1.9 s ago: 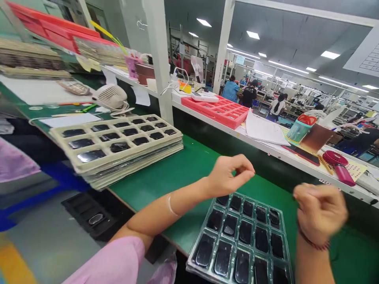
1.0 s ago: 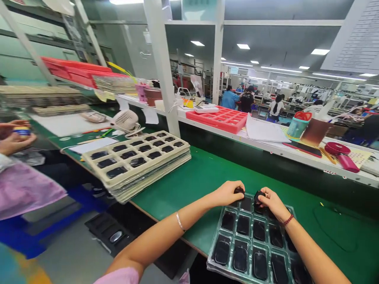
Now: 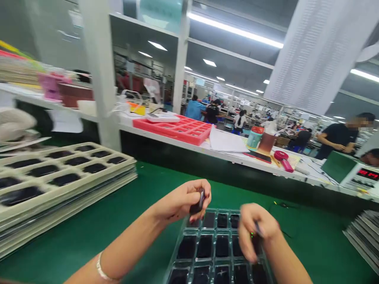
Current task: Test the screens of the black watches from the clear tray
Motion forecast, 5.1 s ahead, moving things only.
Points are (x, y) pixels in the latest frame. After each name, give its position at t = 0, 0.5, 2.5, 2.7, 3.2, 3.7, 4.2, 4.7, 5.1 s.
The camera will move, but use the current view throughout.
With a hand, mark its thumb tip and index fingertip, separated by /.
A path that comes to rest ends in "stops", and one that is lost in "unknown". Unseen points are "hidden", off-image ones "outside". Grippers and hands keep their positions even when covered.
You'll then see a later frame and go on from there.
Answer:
black smartwatch: (198, 203) (209, 201) hidden (213, 201) (211, 205) (211, 208) stops
black smartwatch: (256, 239) (228, 199) (230, 198) (226, 200) (223, 202) stops
left hand: (197, 196)/(200, 195) (217, 199)/(216, 199) unknown
right hand: (235, 207)/(232, 210) (228, 196)/(225, 194) (230, 201)/(223, 198) (226, 203)/(223, 197) (224, 204)/(220, 201) (222, 206)/(218, 206) (222, 206)/(219, 206) stops

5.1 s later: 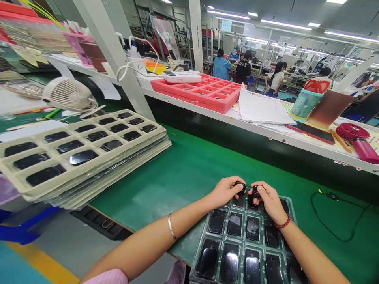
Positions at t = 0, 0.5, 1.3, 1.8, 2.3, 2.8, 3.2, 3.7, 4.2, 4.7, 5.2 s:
left hand: (244, 188)/(246, 186) (236, 188)/(244, 180) (242, 186)/(246, 182) (241, 189)/(245, 182) (242, 188)/(245, 185) (242, 188)/(245, 185) (241, 191)/(245, 181) stops

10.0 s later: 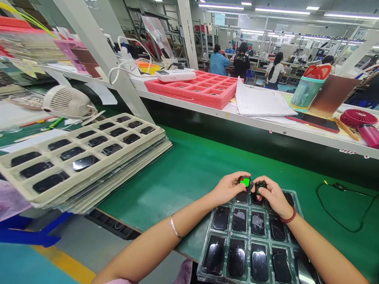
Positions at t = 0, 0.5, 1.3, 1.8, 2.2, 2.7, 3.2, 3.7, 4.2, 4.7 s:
black smartwatch: (245, 182) (243, 181) (240, 180) (240, 177) (235, 166) (242, 176) (243, 180) stops
black smartwatch: (261, 188) (259, 184) (257, 185) (259, 180) (267, 174) (261, 180) (260, 186) stops
left hand: (247, 185)/(251, 177) (245, 182)/(250, 176) (245, 186)/(248, 178) (246, 189)/(246, 169) (233, 164)/(244, 170) (245, 187)/(246, 171) (245, 187)/(250, 173) (244, 188)/(250, 175) stops
right hand: (257, 189)/(254, 184) (258, 191)/(254, 178) (256, 188)/(251, 178) (256, 189)/(256, 170) (271, 172)/(257, 176) (260, 188)/(258, 173) (254, 190)/(253, 180) stops

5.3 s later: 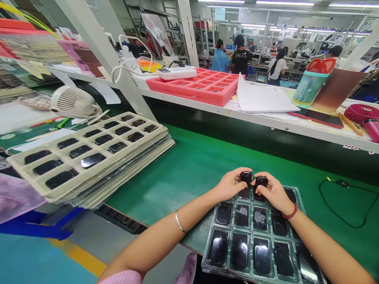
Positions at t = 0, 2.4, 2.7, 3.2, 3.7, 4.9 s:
black smartwatch: (246, 177) (243, 176) (243, 177) (217, 217) (241, 186) hidden
black smartwatch: (261, 182) (274, 188) (266, 180) (274, 184) (285, 190) (262, 184)
left hand: (248, 184)/(253, 173) (246, 184)/(249, 171) (245, 180)/(248, 173) (199, 242)/(230, 191) (238, 212)/(250, 181) unknown
right hand: (257, 185)/(255, 178) (278, 193)/(263, 175) (267, 180)/(260, 173) unknown

